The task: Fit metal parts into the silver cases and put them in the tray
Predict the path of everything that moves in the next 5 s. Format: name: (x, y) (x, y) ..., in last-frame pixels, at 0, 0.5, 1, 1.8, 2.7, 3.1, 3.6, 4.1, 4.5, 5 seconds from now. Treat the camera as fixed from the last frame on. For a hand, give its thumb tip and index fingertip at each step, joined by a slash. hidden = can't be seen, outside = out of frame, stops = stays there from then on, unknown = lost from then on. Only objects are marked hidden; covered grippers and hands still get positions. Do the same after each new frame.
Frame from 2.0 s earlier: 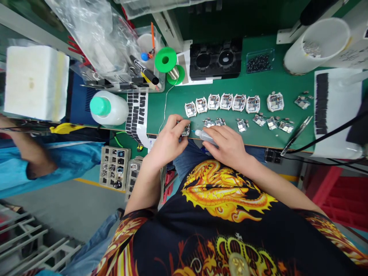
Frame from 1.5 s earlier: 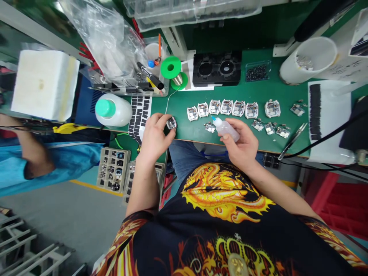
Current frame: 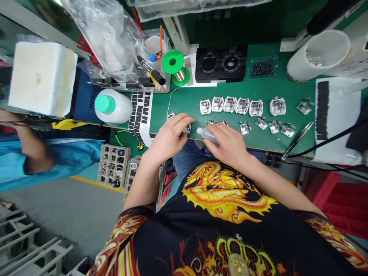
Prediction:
small squeeze bottle with blue needle tip: (208, 135) (206, 134) (206, 134) (216, 133) (233, 123) (250, 117) (252, 116) (252, 116) (250, 118) (220, 138)
silver watch case: (205, 107) (205, 107) (205, 107) (205, 107) (205, 107) (205, 107) (205, 107) (205, 107) (199, 112) (194, 131)
left hand: (182, 133)/(196, 121) (182, 132)/(196, 121) (183, 132)/(197, 121) (182, 132)/(196, 121) (183, 132)/(193, 121) (182, 131)/(191, 121) (181, 130)/(190, 117) (202, 118)/(204, 100) (197, 119)/(202, 111) (194, 138)/(199, 131)
right hand: (206, 139)/(204, 128) (204, 139)/(202, 128) (204, 138)/(202, 127) (213, 137)/(210, 125) (233, 132)/(232, 115) (245, 125)/(251, 108) (249, 123)/(253, 107) (249, 123)/(253, 107) (245, 125)/(251, 109) (219, 144)/(215, 131)

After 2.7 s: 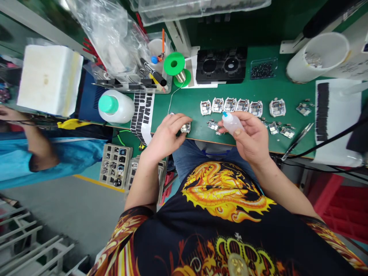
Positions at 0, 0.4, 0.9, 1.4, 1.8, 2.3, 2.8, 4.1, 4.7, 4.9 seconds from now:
small squeeze bottle with blue needle tip: (232, 123) (248, 117) (251, 117) (251, 117) (249, 118) (219, 138) (215, 137) (214, 138) (270, 114) (271, 114)
silver watch case: (206, 108) (206, 108) (206, 108) (206, 108) (199, 112) (194, 132) (194, 132) (194, 131) (195, 125) (195, 123)
left hand: (183, 132)/(194, 122) (183, 131)/(191, 121) (182, 130)/(191, 117) (202, 118)/(205, 101) (197, 120)/(202, 112) (194, 138)/(199, 131) (193, 138)/(198, 132) (194, 138)/(197, 132) (192, 131)/(199, 118) (194, 130)/(201, 115)
right hand: (232, 132)/(231, 116) (244, 126)/(250, 109) (248, 124)/(252, 108) (248, 124)/(252, 108) (244, 126)/(250, 110) (219, 144)/(214, 131) (216, 142)/(210, 132) (215, 143)/(210, 133) (260, 122)/(274, 102) unknown

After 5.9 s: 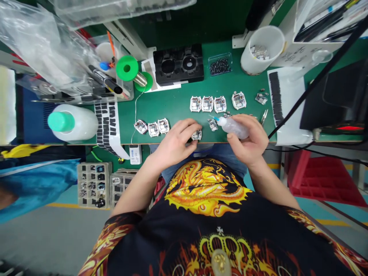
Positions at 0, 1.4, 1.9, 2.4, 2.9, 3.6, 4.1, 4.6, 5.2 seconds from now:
small squeeze bottle with blue needle tip: (233, 127) (221, 139) (222, 140) (247, 123) (247, 121) (247, 121) (248, 122) (249, 123) (254, 121)
silver watch case: (197, 134) (199, 135) (200, 135) (192, 125) (174, 109) stops
silver watch case: (196, 103) (196, 103) (196, 103) (196, 103) (196, 103) (196, 104) (190, 102) (201, 133) (206, 141)
left hand: (194, 140)/(204, 129) (197, 138)/(208, 128) (197, 138)/(207, 128) (191, 130)/(200, 118) (175, 115)/(179, 104) (195, 112)/(199, 95) (191, 111)/(195, 97) (202, 140)/(207, 127) (207, 146)/(211, 135)
right hand: (228, 134)/(232, 119) (222, 145)/(216, 133) (222, 145)/(217, 132) (241, 129)/(248, 113) (242, 127)/(247, 111) (241, 128)/(247, 113) (243, 129)/(247, 115) (244, 130)/(249, 114) (254, 127)/(252, 113)

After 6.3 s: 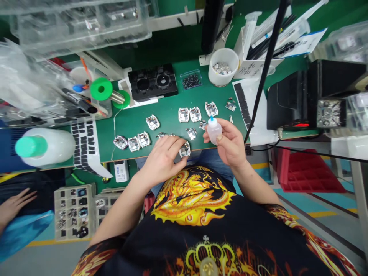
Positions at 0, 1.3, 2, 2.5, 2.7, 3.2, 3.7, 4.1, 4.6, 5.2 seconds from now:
small squeeze bottle with blue needle tip: (214, 131) (192, 137) (194, 136) (194, 138) (200, 140) (204, 150) (203, 150) (202, 150) (202, 150) (207, 146)
left hand: (185, 155)/(187, 144) (184, 156)/(185, 143) (184, 155)/(186, 142) (183, 155)/(186, 143) (181, 153)/(182, 142) stops
right hand: (214, 137)/(212, 121) (197, 134)/(182, 129) (199, 133)/(184, 129) (197, 139)/(189, 130) (197, 145)/(196, 133) (202, 155)/(198, 145) (202, 154)/(197, 146) (202, 155)/(196, 145) (202, 155)/(196, 145) (204, 151)/(202, 139)

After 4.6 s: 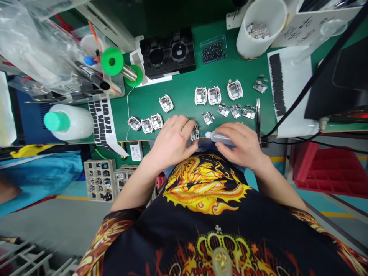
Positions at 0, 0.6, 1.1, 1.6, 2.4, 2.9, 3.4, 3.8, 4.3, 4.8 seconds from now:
small squeeze bottle with blue needle tip: (220, 138) (227, 134) (242, 116) (242, 115) (242, 114) (239, 118) (238, 118) (231, 128) (221, 131) (219, 131)
silver watch case: (194, 133) (194, 133) (185, 105) (183, 97) hidden hidden hidden (182, 97) stops
silver watch case: (201, 96) (201, 96) (201, 96) (201, 96) (203, 95) (199, 101) (194, 108) (195, 130) stops
left hand: (196, 139)/(195, 127) (194, 139)/(195, 127) (188, 112)/(186, 96) (187, 103)/(182, 88) (201, 104)/(208, 88) unknown
right hand: (218, 144)/(213, 132) (223, 139)/(222, 126) (234, 124)/(240, 104) (235, 124)/(241, 107) (234, 123)/(242, 106) (229, 138)/(236, 109) (232, 132)/(234, 112) (227, 136)/(227, 118) (225, 137)/(218, 126) (223, 136)/(216, 126)

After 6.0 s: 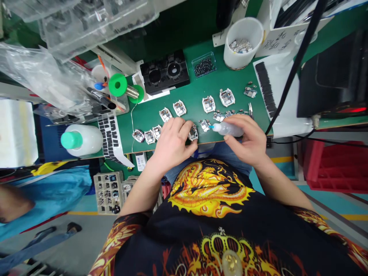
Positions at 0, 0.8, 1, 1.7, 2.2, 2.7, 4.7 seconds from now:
small squeeze bottle with blue needle tip: (228, 130) (246, 116) (244, 116) (242, 117) (233, 123) (220, 133) (251, 115)
silver watch case: (193, 133) (194, 100) (191, 102) (192, 102) (193, 102) (193, 102) hidden
silver watch case: (209, 104) (209, 104) (209, 104) (208, 105) (195, 127) (191, 132) (201, 105)
left hand: (194, 138)/(193, 127) (195, 107)/(193, 95) (194, 108)/(191, 97) (211, 112)/(215, 95) (195, 133)/(203, 118) (192, 137)/(198, 124) (203, 110)/(205, 100)
right hand: (225, 135)/(224, 121) (245, 124)/(245, 104) (243, 124)/(245, 105) (243, 123)/(242, 106) (231, 132)/(233, 114) (220, 139)/(213, 128) (244, 124)/(251, 104)

